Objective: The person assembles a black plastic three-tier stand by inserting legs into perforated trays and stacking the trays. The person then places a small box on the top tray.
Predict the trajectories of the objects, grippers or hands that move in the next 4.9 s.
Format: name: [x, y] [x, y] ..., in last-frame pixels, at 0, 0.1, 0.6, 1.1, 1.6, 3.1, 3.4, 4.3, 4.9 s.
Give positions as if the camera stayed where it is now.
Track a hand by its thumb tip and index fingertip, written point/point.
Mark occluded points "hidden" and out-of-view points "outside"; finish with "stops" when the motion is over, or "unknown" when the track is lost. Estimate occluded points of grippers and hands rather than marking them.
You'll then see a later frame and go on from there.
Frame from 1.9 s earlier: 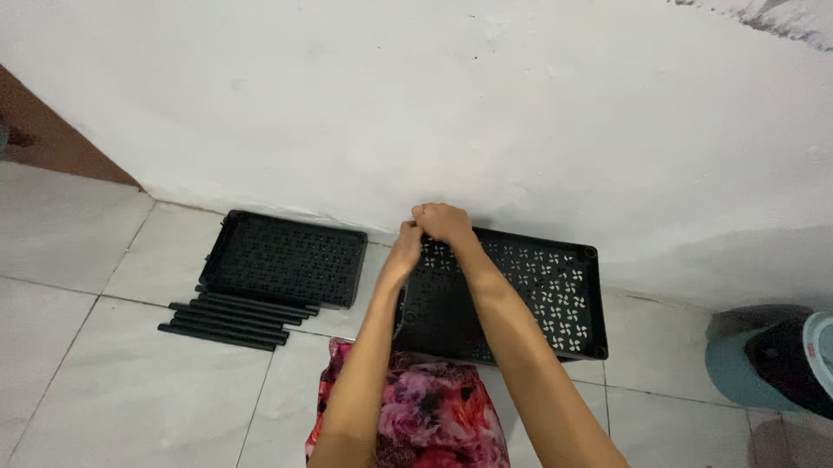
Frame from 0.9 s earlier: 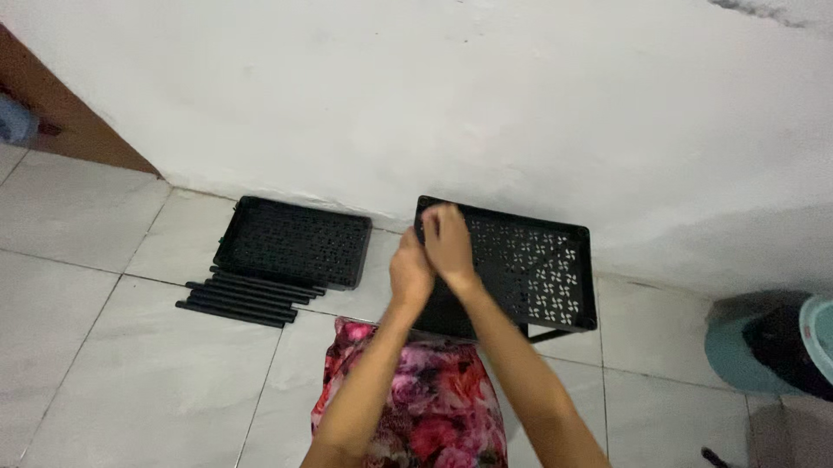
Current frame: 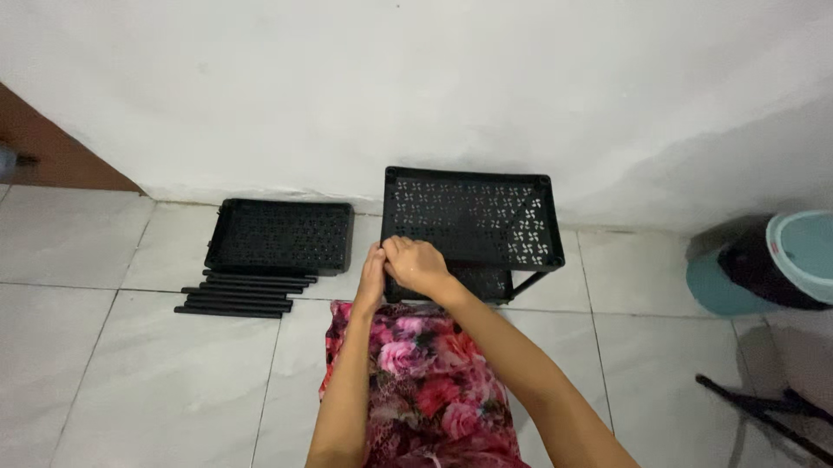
black plastic perforated tray stand: [469, 229] [467, 230] [450, 225] [436, 242] [437, 227] [453, 221] [459, 223] [503, 237] [503, 237]
black plastic leg tube: [228, 312] [228, 312] [228, 312] [228, 312] [228, 312] [228, 312] [228, 312] [228, 312] [241, 336]
left hand: [380, 251]/[390, 243] [378, 252]/[388, 243] [423, 204]/[419, 177] [529, 210]/[520, 181] [532, 212]/[525, 168] [370, 209]/[359, 223] [373, 203]/[368, 221] [313, 377]/[254, 373] [323, 371]/[268, 371]
right hand: [384, 264]/[391, 250] [383, 264]/[390, 253] [527, 180]/[520, 175] [509, 195]/[516, 175] [523, 179]/[504, 175] [528, 224]/[524, 238] [536, 222]/[537, 234] [278, 351]/[268, 343] [287, 349]/[288, 337]

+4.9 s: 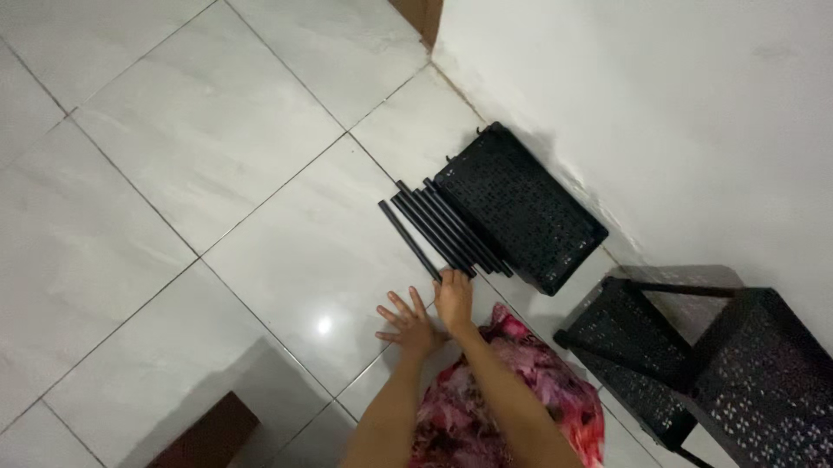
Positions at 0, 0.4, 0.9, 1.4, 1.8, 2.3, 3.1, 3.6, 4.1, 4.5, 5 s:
black plastic perforated tray stand: [735, 387] [735, 387] [684, 343] [669, 329] [676, 338] [704, 375] [710, 381] [707, 379] [705, 384] [693, 405] [732, 413]
black plastic leg tube: [411, 243] [518, 247] [789, 348] [765, 345] [739, 331] [724, 334] [806, 434] [806, 436] [801, 426] [814, 460] [823, 441]
left hand: [457, 334]/[409, 289] [451, 330]/[406, 283] [585, 330]/[613, 298] [588, 333]/[604, 300] [590, 333]/[612, 308] [633, 369]/[657, 331] [623, 361]/[630, 339] [622, 357]/[627, 334] [620, 355]/[621, 328] [613, 357]/[625, 342] [639, 365]/[648, 341]
right hand: [434, 282]/[442, 273] [465, 297]/[468, 282] [661, 343]/[679, 326] [683, 343]/[687, 328] [659, 331]/[663, 318] [655, 354]/[682, 335] outside/[790, 401] outside/[811, 401] outside/[828, 390] outside/[812, 425] outside

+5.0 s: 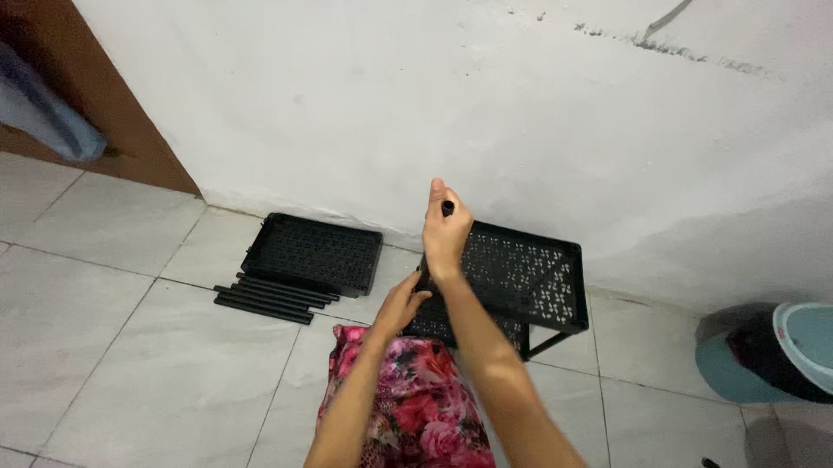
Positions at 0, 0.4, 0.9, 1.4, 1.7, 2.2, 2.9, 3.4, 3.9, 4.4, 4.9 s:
black plastic leg tube: [436, 244] [438, 245] [436, 242] [437, 241] [432, 243] [445, 221] stops
black plastic leg tube: [263, 311] [263, 311] [263, 311] [263, 311] [263, 311] [263, 311] [267, 324] [281, 302] [562, 281] [462, 170] [438, 174]
left hand: [428, 293]/[424, 274] [429, 295]/[421, 276] [427, 290]/[420, 271] [427, 293]/[418, 270] [424, 294]/[417, 269] [300, 375]/[272, 356] [324, 400]/[296, 373] [317, 395]/[292, 369] [400, 246]/[395, 233] [427, 234]/[426, 210] [431, 234]/[426, 209]
right hand: [435, 181]/[434, 215] [429, 214]/[443, 230] [422, 195]/[424, 223] [439, 177]/[433, 209] [441, 179]/[440, 203] [311, 327]/[308, 315] [312, 340]/[316, 334] [302, 335]/[310, 320] [463, 273]/[468, 265] [437, 205]/[439, 196] [427, 208]/[433, 196]

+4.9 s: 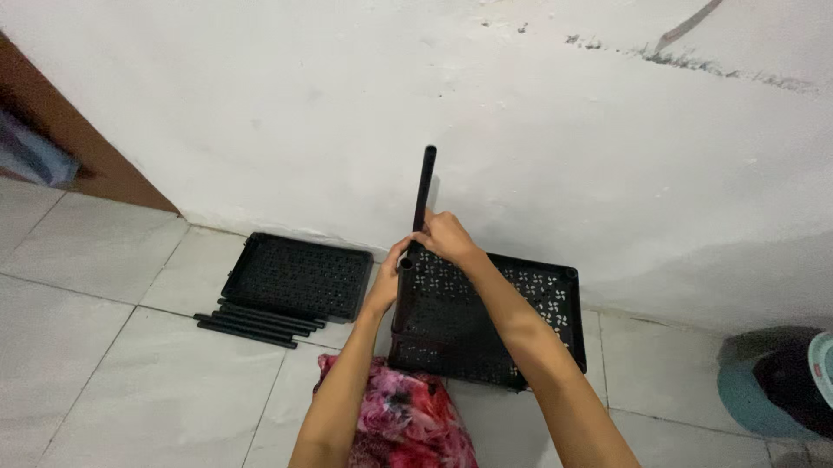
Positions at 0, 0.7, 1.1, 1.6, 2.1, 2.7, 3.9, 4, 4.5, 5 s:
black plastic perforated tray stand: [488, 319] [502, 318] [502, 320] [500, 328] [499, 322] [505, 316] [504, 300] [503, 305] [506, 309] [514, 341]
black plastic leg tube: [401, 299] [401, 299] [401, 299] [401, 299] [401, 299] [401, 299] [431, 297] [431, 308] [437, 312] [423, 370]
black plastic leg tube: [424, 195] [433, 209] [429, 208] [432, 217] [428, 210] [429, 208] [434, 222] stops
left hand: [419, 265]/[413, 236] [427, 261]/[432, 242] [432, 251]/[428, 243] [433, 255]/[426, 251] [430, 256]/[424, 252] [430, 252]/[423, 247] [413, 282]/[429, 279] [415, 283]/[428, 284] [417, 281]/[431, 284] [378, 310]/[389, 304]
right hand: [414, 235]/[420, 220] [445, 135]/[452, 171] [437, 144]/[425, 172] [421, 156]/[440, 185] [407, 159]/[428, 179] [418, 134]/[427, 173] [412, 237]/[419, 261] [412, 256]/[418, 266] [436, 227]/[429, 254] [389, 345]/[433, 336]

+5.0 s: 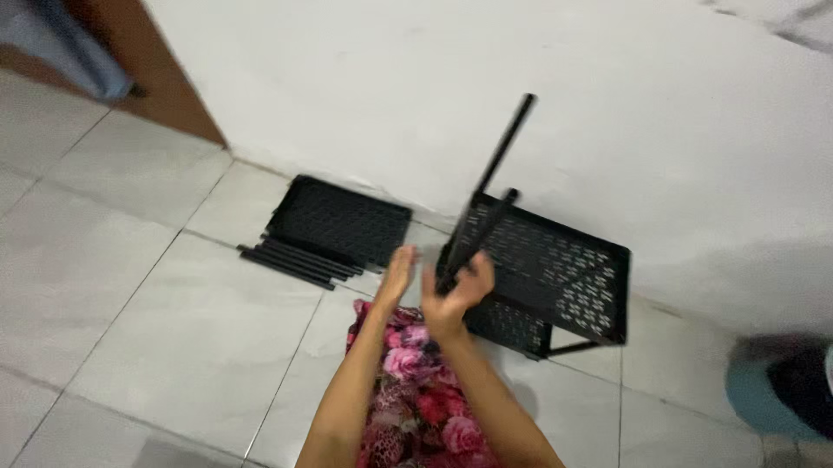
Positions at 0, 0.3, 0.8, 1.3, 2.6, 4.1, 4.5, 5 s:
black plastic perforated tray stand: [536, 273] [536, 273] [536, 273] [536, 273] [480, 267] stops
black plastic leg tube: [286, 270] [286, 270] [279, 278] [283, 281] [658, 227] [665, 216] [652, 213] [663, 213]
left hand: [407, 249]/[416, 248] [332, 338]/[296, 318] [340, 367]/[312, 334] [329, 353]/[308, 327] [572, 284]/[573, 240] [552, 267]/[574, 243] stops
right hand: [427, 268]/[471, 264] [348, 314]/[344, 309] [332, 302]/[329, 292] [331, 312]/[336, 300] [593, 240]/[595, 241] [674, 152]/[677, 186] [684, 155]/[654, 185] [666, 155]/[670, 189]

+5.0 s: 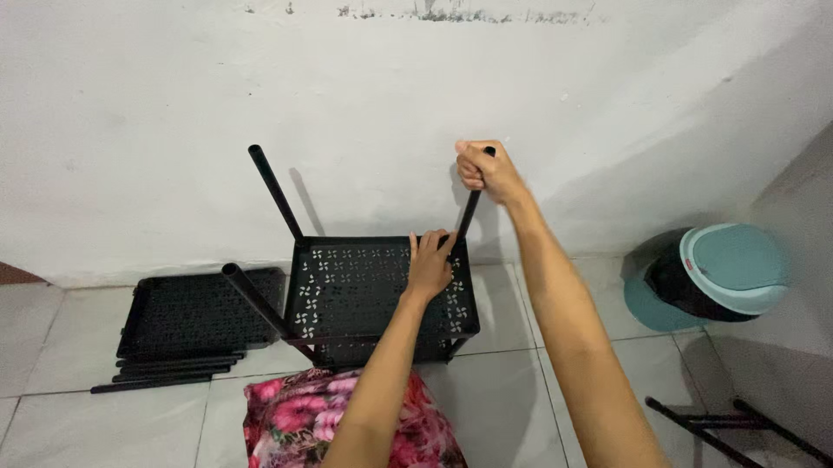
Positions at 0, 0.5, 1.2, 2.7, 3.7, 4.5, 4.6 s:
black plastic perforated tray stand: [381, 295] [385, 294] [376, 314] [376, 314] [378, 293] stops
black plastic leg tube: [151, 383] [151, 383] [151, 383] [214, 380] [544, 244] [511, 265] [512, 264]
left hand: [444, 265]/[454, 232] [441, 262]/[455, 228] [272, 392]/[262, 383] [278, 440]/[264, 424] [476, 320]/[469, 298] [486, 317]/[479, 305] [492, 314]/[482, 299]
right hand: [458, 142]/[480, 167] [485, 124]/[479, 166] [296, 363]/[294, 370] [254, 410]/[255, 399] [493, 292]/[503, 266] [476, 307]/[488, 293] [482, 297]/[489, 278]

